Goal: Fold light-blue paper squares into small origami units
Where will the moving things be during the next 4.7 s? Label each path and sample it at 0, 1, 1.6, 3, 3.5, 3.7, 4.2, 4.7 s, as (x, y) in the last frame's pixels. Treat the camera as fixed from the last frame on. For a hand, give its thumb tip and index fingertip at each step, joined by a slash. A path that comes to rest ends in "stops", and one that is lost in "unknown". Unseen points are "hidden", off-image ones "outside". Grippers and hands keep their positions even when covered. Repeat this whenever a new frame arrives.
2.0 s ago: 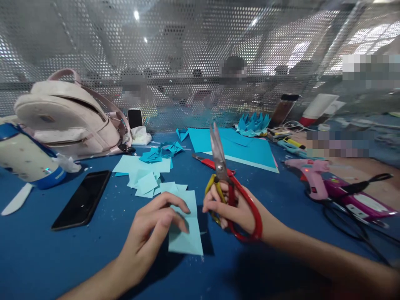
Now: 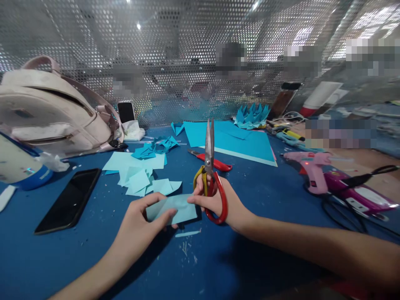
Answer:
red and yellow handled scissors: (209, 175) (195, 205) (192, 220) (192, 220) (191, 219) (191, 218) stops
light-blue paper square: (173, 209) (138, 186) (131, 189) stops
left hand: (179, 207)/(173, 213) (145, 183)/(145, 191) (144, 186)/(143, 192) (142, 185)/(143, 192) (144, 185)/(143, 194) stops
right hand: (184, 200)/(199, 192) (200, 214)/(197, 233) (196, 236)/(204, 243) (195, 237)/(205, 246) (194, 233)/(203, 244) (194, 233)/(205, 245) (194, 230)/(206, 242) (191, 228)/(203, 234)

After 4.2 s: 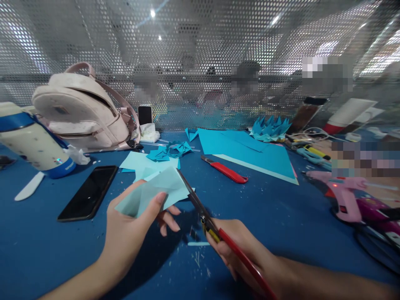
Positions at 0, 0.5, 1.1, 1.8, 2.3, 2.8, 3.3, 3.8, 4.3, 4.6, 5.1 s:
light-blue paper square: (154, 191) (153, 190) (155, 192) (157, 192) (160, 195) (161, 195) (161, 195) (163, 197) (163, 196) (169, 201) (166, 198)
left hand: (166, 189)/(162, 199) (165, 190)/(163, 198) (170, 192)/(168, 199) (172, 190)/(168, 196) (172, 194)/(170, 204) (174, 195)/(172, 206) (175, 194)/(173, 206) (176, 196)/(173, 199) (177, 195)/(173, 203) (182, 199)/(177, 212) (177, 196)/(175, 208)
right hand: (218, 243)/(225, 258) (214, 239)/(222, 249) (217, 247)/(223, 250) (214, 241)/(221, 250) (223, 250)/(218, 253) (216, 243)/(219, 255) (212, 243)/(217, 249) (211, 241)/(212, 247) (213, 241)/(212, 245) (216, 242)/(214, 243) (226, 249)/(218, 250)

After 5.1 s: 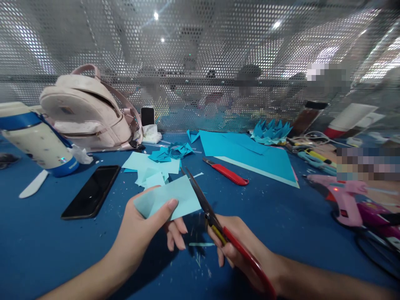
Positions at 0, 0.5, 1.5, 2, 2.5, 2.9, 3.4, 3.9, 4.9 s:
red and yellow handled scissors: (217, 226) (217, 226) (217, 225) (228, 193) (254, 201) (257, 198) stops
light-blue paper square: (169, 197) (173, 203) (173, 202) (173, 195) (176, 197) (176, 195) (161, 184) (160, 184) (214, 230)
thin light-blue paper strip: (201, 244) (201, 244) (201, 244) (201, 244) (201, 244) (201, 244) (201, 244) (196, 252) hidden
thin light-blue paper sliver: hidden hidden hidden hidden (198, 206) (199, 208) (195, 227) hidden hidden
left hand: (180, 196)/(177, 208) (184, 201)/(183, 213) (186, 201)/(185, 213) (181, 194)/(183, 200) (176, 189)/(182, 184) (179, 196)/(179, 183) (165, 184)/(161, 171) (166, 186)/(165, 170) (217, 220)/(208, 221)
right hand: (228, 249)/(219, 250) (228, 250)/(218, 251) (218, 241)/(215, 248) (223, 208)/(228, 217) (259, 207)/(264, 202) (208, 206)/(203, 204) (201, 221)/(202, 224) (207, 246)/(192, 244) (218, 212)/(212, 224)

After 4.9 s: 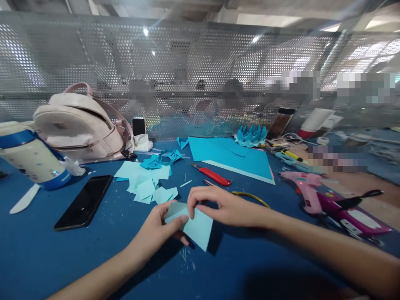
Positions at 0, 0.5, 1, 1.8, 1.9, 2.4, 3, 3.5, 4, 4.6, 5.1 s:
light-blue paper square: (193, 223) (194, 222) (192, 206) (198, 215) (199, 217) (194, 210) (192, 204) (192, 214) (193, 216) (199, 222) (198, 219)
left hand: (194, 214)/(190, 217) (208, 215)/(208, 227) (203, 205)/(201, 206) (196, 206)/(188, 218) (197, 207)/(189, 219) (193, 200)/(185, 213) (193, 203)/(186, 198) (192, 203)/(183, 211) (192, 204)/(184, 214) (194, 209)/(188, 218) (189, 203)/(186, 211)
right hand: (197, 208)/(191, 218) (203, 222)/(209, 217) (197, 210)/(206, 207) (194, 202)/(198, 205) (193, 201)/(199, 206) (197, 203)/(211, 211) (203, 204)/(206, 218) (200, 210)/(204, 208) (201, 213)/(207, 208) (201, 220)/(203, 212) (198, 208)/(199, 212)

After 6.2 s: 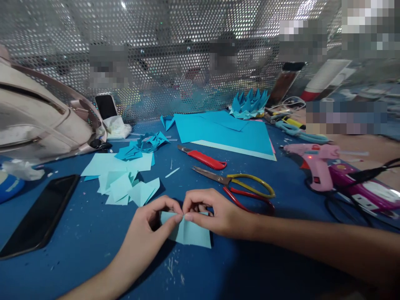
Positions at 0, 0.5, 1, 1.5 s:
light-blue paper square: (186, 230) (183, 221) (185, 222) (181, 215)
left hand: (181, 212)/(182, 217) (182, 212)/(175, 217) (180, 209)/(172, 219) (179, 208)/(170, 219)
right hand: (184, 217)/(188, 220) (182, 212)/(185, 212) (180, 219)/(190, 215) (180, 216)/(194, 208)

